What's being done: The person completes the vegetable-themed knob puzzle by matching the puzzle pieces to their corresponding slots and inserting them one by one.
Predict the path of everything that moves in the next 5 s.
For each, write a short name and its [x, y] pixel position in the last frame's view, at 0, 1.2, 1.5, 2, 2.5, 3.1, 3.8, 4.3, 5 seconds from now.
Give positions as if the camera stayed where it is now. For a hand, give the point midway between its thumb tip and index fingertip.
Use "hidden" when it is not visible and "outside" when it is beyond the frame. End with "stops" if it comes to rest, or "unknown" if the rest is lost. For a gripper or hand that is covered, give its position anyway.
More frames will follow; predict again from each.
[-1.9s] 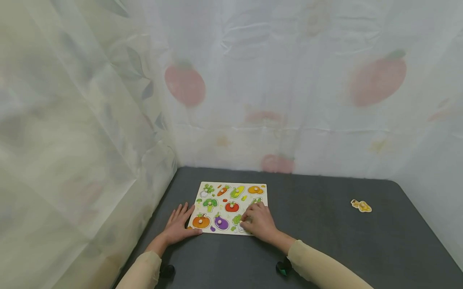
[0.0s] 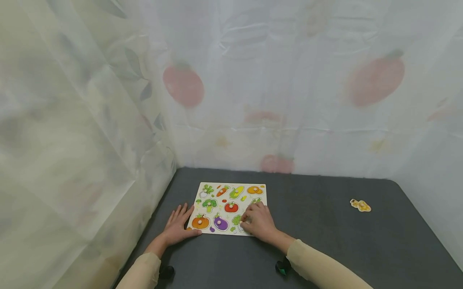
yellow mushroom puzzle piece: [361, 206] [361, 206] [361, 206] [361, 206] [360, 205] [359, 205] [356, 205] [354, 205] [310, 200]
right hand: [236, 225] [310, 198] [341, 202] [358, 204] [364, 207] [365, 207] [359, 206] [357, 205] [309, 200]

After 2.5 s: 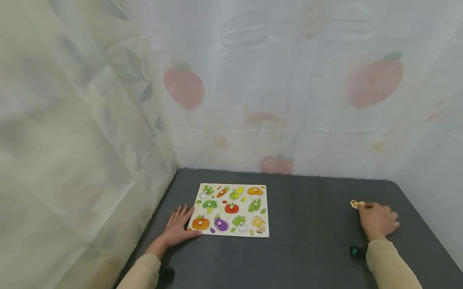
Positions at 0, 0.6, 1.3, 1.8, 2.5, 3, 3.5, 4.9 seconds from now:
yellow mushroom puzzle piece: [360, 206] [359, 205] [356, 206] [354, 206] [310, 201] [282, 208] [268, 216] [258, 223]
right hand: [364, 207] [364, 208] [359, 206] [356, 206] [309, 201] [279, 209] [265, 218] [253, 225]

